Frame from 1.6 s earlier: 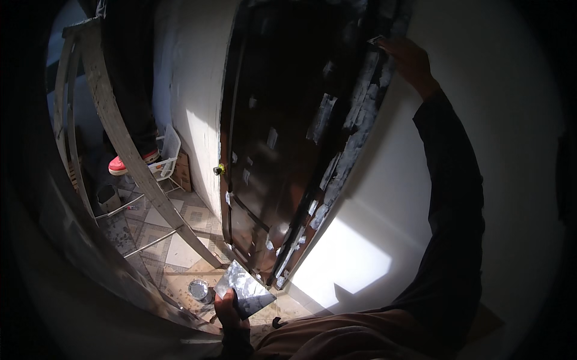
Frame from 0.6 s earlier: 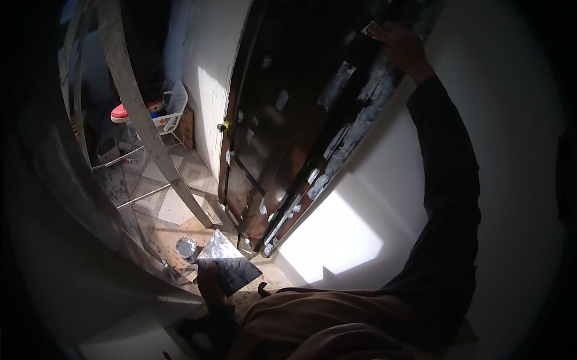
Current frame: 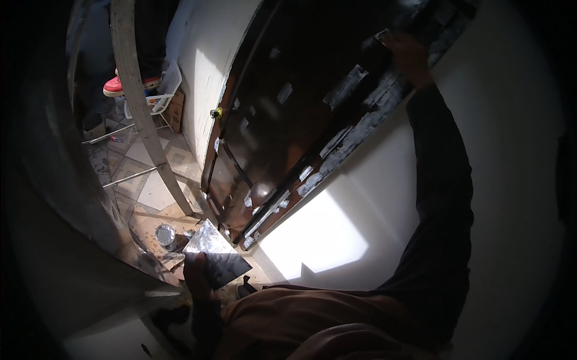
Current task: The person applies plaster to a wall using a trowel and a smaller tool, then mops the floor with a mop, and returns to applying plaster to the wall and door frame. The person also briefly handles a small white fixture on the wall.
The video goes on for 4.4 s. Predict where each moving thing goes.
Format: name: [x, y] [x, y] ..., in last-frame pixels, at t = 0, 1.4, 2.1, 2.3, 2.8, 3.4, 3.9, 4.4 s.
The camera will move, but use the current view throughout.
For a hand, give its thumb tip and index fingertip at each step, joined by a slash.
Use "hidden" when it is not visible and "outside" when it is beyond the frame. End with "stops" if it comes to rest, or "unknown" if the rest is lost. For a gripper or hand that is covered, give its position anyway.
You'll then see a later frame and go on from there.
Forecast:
wide metal plaster trowel: [216, 255] [211, 264] [216, 271] [216, 271] [215, 270] [219, 257] [254, 247] [214, 259]
small putty knife: [384, 37] [401, 116] [356, 72] [350, 71] [362, 122] [283, 246] [286, 238] [287, 251]
left hand: [202, 260]/[199, 254] [192, 262]/[193, 262] [199, 270]/[197, 260] [202, 274]/[200, 262] [196, 269]/[196, 258] [199, 256]/[201, 249] [239, 252]/[232, 245] [206, 266]/[196, 254]
right hand: [397, 45]/[386, 37] [406, 128]/[403, 116] [353, 85]/[349, 81] [352, 79]/[353, 81] [362, 137]/[364, 126] [294, 251]/[284, 244] [295, 238]/[286, 236] [292, 250]/[286, 252]

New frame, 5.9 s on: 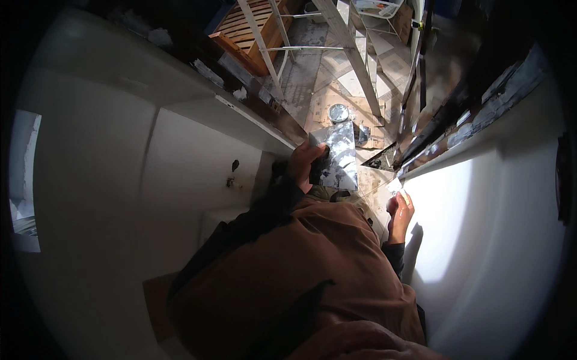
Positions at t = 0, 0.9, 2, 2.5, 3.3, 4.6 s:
wide metal plaster trowel: [336, 157] [325, 98] [308, 86] [310, 87] [310, 94] [315, 142]
small putty knife: [397, 188] [393, 182] [391, 189] [393, 198] [398, 208] [333, 139]
left hand: [323, 146]/[326, 141] [312, 92]/[314, 90] [297, 82]/[299, 82] [297, 82]/[300, 82] [297, 90]/[300, 90] [304, 133]/[309, 134]
right hand: [400, 194]/[397, 196] [393, 183]/[394, 182] [390, 189]/[390, 190] [392, 198]/[393, 198] [397, 209]/[397, 209] [353, 144]/[333, 133]

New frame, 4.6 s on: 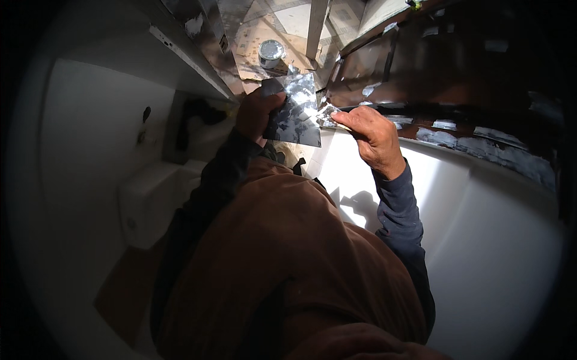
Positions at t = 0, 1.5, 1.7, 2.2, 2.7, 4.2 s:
wide metal plaster trowel: [294, 110] [274, 101] [270, 113] [266, 121] [267, 119] [300, 87]
small putty knife: [331, 118] [352, 66] [368, 85] [367, 83] [367, 83] [318, 80]
left hand: [280, 95]/[284, 95] [264, 96]/[266, 94] [259, 107]/[261, 107] [255, 116]/[256, 116] [256, 114]/[258, 113] [291, 85]/[289, 84]
right hand: [354, 129]/[337, 114] [358, 67]/[351, 66] [374, 81]/[370, 84] [372, 91]/[373, 91] [372, 91]/[371, 89] [330, 77]/[321, 78]

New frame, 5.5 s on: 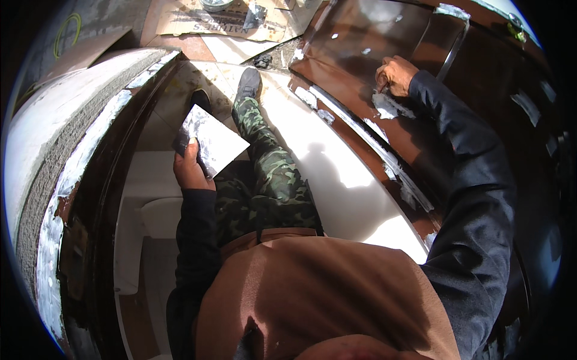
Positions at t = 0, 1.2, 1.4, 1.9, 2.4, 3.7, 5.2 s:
wide metal plaster trowel: [212, 141] [253, 91] [250, 94] [247, 93] [248, 95] [257, 140] [197, 118]
small putty knife: [382, 83] [382, 80] [377, 91] [376, 86] [378, 82] hidden [193, 59]
left hand: [192, 142]/[193, 133] [232, 88]/[241, 77] [228, 91]/[236, 80] [224, 90]/[231, 78] [224, 90]/[232, 78] [233, 135]/[239, 115] [184, 118]/[180, 105]
right hand: [391, 87]/[382, 90] [389, 94]/[384, 91] [388, 90]/[382, 87] [385, 87]/[380, 83] [385, 93]/[379, 94] [258, 135]/[251, 127] [212, 69]/[184, 61]

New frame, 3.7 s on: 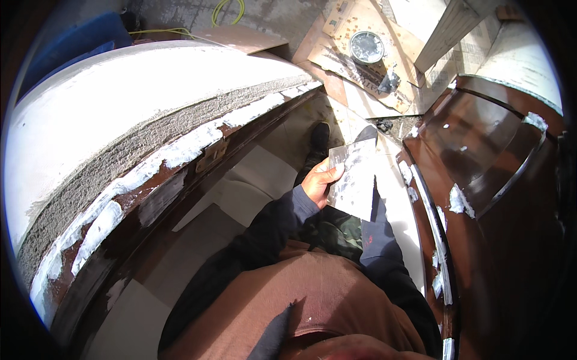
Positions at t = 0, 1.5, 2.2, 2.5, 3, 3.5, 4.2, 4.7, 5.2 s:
wide metal plaster trowel: [352, 178] [320, 142] [336, 132] [336, 134] [341, 123] [337, 118] [335, 119] [331, 117] [323, 176]
small putty knife: hidden [337, 103] [349, 134] [361, 141] [370, 130] [359, 127] [364, 128] [353, 131] [277, 118]
left hand: [340, 166]/[349, 155] [311, 138]/[312, 127] [326, 121]/[329, 118] [322, 125]/[325, 121] [323, 118]/[327, 114] [326, 111]/[328, 104] [318, 116]/[321, 108] [317, 111]/[318, 102] [314, 162]/[315, 155]
right hand: [354, 182]/[353, 173] [346, 116]/[331, 102] [372, 136]/[354, 134] [379, 140]/[365, 140] [381, 140]/[367, 131] [385, 134]/[365, 125] [381, 139]/[366, 128] [382, 138]/[361, 132] [301, 129]/[288, 118]

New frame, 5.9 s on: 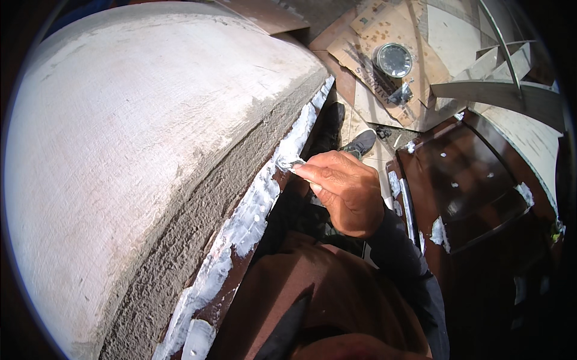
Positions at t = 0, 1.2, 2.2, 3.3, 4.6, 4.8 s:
small putty knife: [291, 166] [326, 132] [326, 125] [327, 113] [320, 122] [323, 109]
right hand: [320, 179]/[305, 164] [335, 143]/[325, 127] [332, 133]/[324, 119] [340, 127]/[332, 113] [329, 131]/[321, 120] [335, 119]/[325, 110]

